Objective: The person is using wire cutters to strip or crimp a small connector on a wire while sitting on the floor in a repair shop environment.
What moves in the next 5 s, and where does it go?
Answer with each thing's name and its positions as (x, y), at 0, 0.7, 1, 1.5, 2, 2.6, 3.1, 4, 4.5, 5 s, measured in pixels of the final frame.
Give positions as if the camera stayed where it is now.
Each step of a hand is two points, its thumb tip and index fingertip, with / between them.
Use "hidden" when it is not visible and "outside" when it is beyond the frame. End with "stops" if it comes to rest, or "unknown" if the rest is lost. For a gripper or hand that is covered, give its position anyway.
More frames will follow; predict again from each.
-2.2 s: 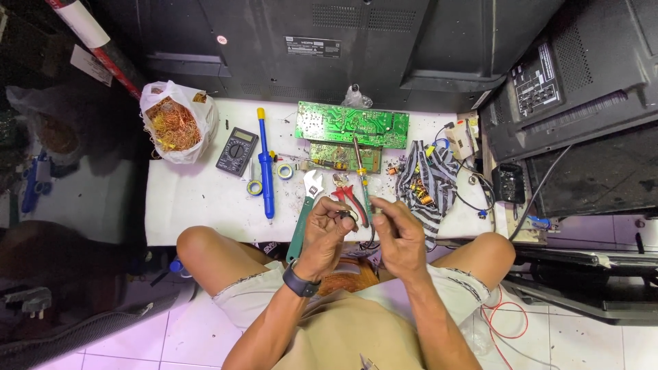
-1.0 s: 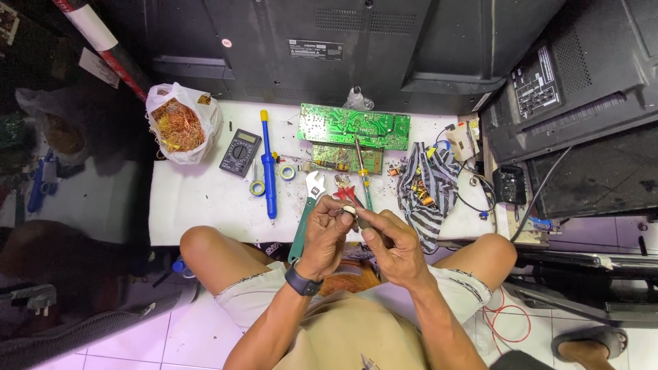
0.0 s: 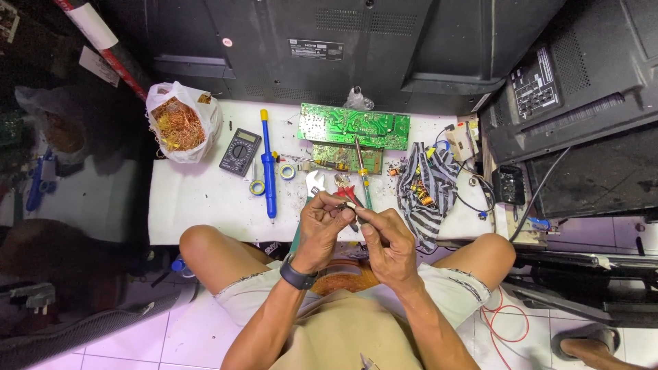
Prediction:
small ring-shaped coil component: (349, 207) (347, 204) (349, 205) (349, 208) (346, 206) (348, 209) (350, 213) (347, 213) (351, 223) (352, 223)
left hand: (352, 210)/(342, 205) (350, 205)/(347, 207) (345, 207)/(343, 204) (348, 211)/(341, 207) (355, 207)/(347, 204) (346, 208)/(348, 209) (355, 217)/(346, 211) (345, 214)/(342, 206) (352, 225)/(345, 212) (348, 222)/(351, 213)
right hand: (366, 224)/(357, 208) (363, 221)/(357, 205) (364, 227)/(360, 203) (363, 227)/(355, 207) (363, 223)/(358, 207) (377, 224)/(380, 197) (369, 226)/(358, 215) (364, 235)/(356, 211) (366, 235)/(356, 218) (371, 241)/(362, 218)

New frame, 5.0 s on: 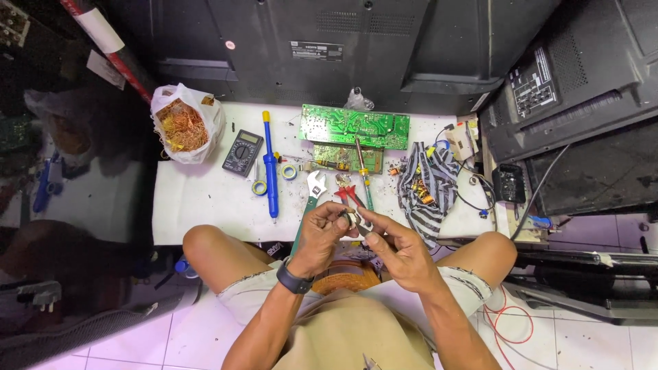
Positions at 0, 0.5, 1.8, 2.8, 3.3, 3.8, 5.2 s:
small ring-shaped coil component: (352, 218) (349, 221) (350, 212) (349, 217) (353, 222) (353, 225) (365, 221)
flat grey metal blade: hidden hidden hidden (369, 219) (378, 225) (380, 223) (413, 219)
left hand: (348, 217)/(351, 209) (345, 216)/(350, 212) (350, 212)/(350, 205) (352, 223)/(346, 211) (356, 228)/(353, 216) (352, 234)/(357, 222) (377, 247)/(375, 200)
right hand: (370, 235)/(361, 212) (364, 239)/(353, 214) (366, 225)/(358, 208) (359, 217)/(359, 214) (368, 216)/(365, 221) (366, 212)/(365, 216) (397, 218)/(393, 219)

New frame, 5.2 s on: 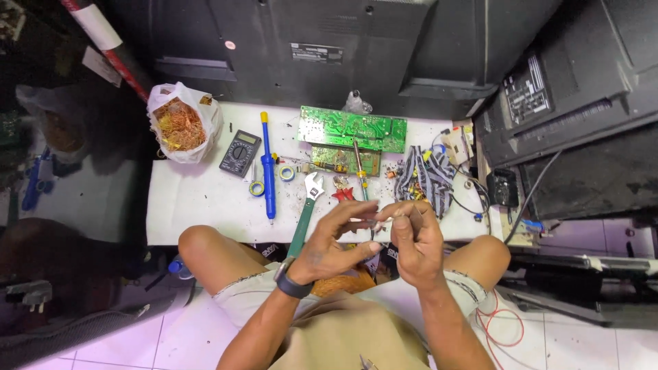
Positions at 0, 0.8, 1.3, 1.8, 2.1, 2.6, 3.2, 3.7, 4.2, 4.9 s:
small ring-shaped coil component: (368, 222) (358, 223) (336, 205) (343, 207) (342, 205) (348, 210) (351, 213) (355, 217) (358, 216) (361, 220)
flat grey metal blade: (415, 221) (417, 206) (404, 213) (386, 219) (382, 217) (373, 213) (380, 219) (379, 226) (388, 226) (396, 230)
white tape strip: (381, 224) (376, 224) (386, 202) (372, 235) hidden hidden hidden hidden hidden hidden
left hand: (379, 248)/(377, 201) (366, 225)/(367, 208) (335, 210)/(338, 195) (341, 212)/(343, 193) (337, 211)/(342, 196) (350, 218)/(348, 200) (354, 219)/(348, 204) (355, 223)/(348, 210) (353, 222)/(350, 210) (362, 224)/(359, 209)
right hand: (400, 220)/(395, 221) (406, 207)/(396, 212) (388, 208)/(389, 201) (373, 215)/(367, 199) (363, 219)/(364, 200) (361, 211)/(358, 204) (361, 212)/(356, 203) (368, 220)/(363, 212) (372, 228)/(365, 215) (370, 219)/(372, 214)

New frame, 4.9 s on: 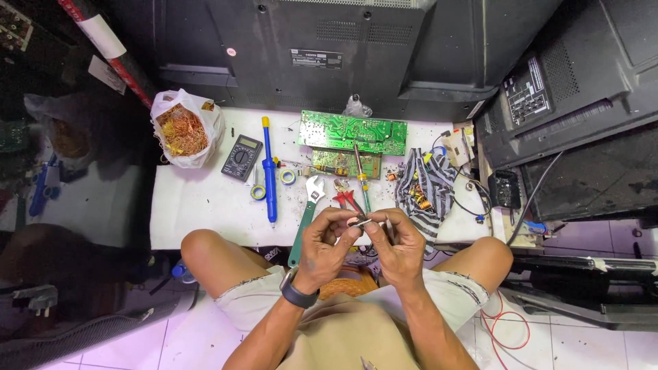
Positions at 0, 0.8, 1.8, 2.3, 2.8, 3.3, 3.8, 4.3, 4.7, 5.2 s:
small ring-shaped coil component: (359, 222) (358, 221) (323, 201) (326, 204) (323, 203) (328, 204) (334, 208) (335, 208) (332, 206) (329, 203)
red-handled wire cutters: (344, 196) (344, 196) (344, 196) (339, 200) (357, 219) (330, 232) (337, 236) (341, 230) (341, 225) (335, 227)
flat grey metal blade: (390, 231) (384, 227) (390, 196) (386, 206) stops
left hand: (360, 226)/(357, 211) (357, 226)/(362, 213) (323, 207)/(324, 200) (328, 211)/(323, 194) (321, 205)/(315, 191) (325, 207)/(325, 190) (334, 213)/(333, 195) (334, 214)/(333, 197) (331, 211)/(330, 194) (327, 206)/(326, 192)
right hand: (368, 221)/(370, 217) (367, 221)/(366, 214) (357, 218)/(361, 209) (345, 219)/(354, 218) (360, 244)/(364, 247) (345, 260)/(340, 231) (341, 265)/(337, 234) (349, 260)/(353, 221) (346, 250)/(344, 233) (347, 248)/(348, 242)

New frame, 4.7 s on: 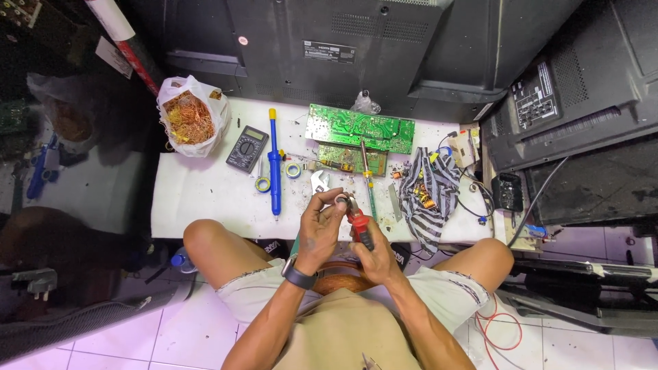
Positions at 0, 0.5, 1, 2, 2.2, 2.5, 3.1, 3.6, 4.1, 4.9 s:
right hand: (352, 246)/(351, 229) (354, 244)/(355, 238) (353, 253)/(342, 227) (359, 244)/(352, 238) (352, 249)/(341, 231) (351, 251)/(341, 231) (358, 244)/(353, 238) (348, 249)/(344, 245) (349, 245)/(347, 241) (351, 248)/(346, 239)

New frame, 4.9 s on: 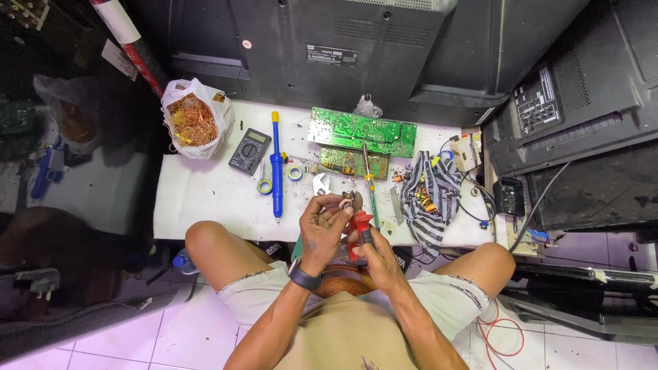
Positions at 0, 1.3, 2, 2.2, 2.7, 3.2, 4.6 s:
left hand: (350, 209)/(339, 198) (344, 205)/(334, 190) (343, 201)/(341, 186) (343, 200)/(344, 185) (345, 199)/(344, 184) (343, 199)/(341, 186) (340, 198)/(334, 187)
right hand: (352, 250)/(347, 240) (351, 247)/(360, 227) (356, 249)/(347, 230) (363, 252)/(350, 231) (364, 251)/(353, 234) (359, 249)/(362, 233) (343, 243)/(343, 235)

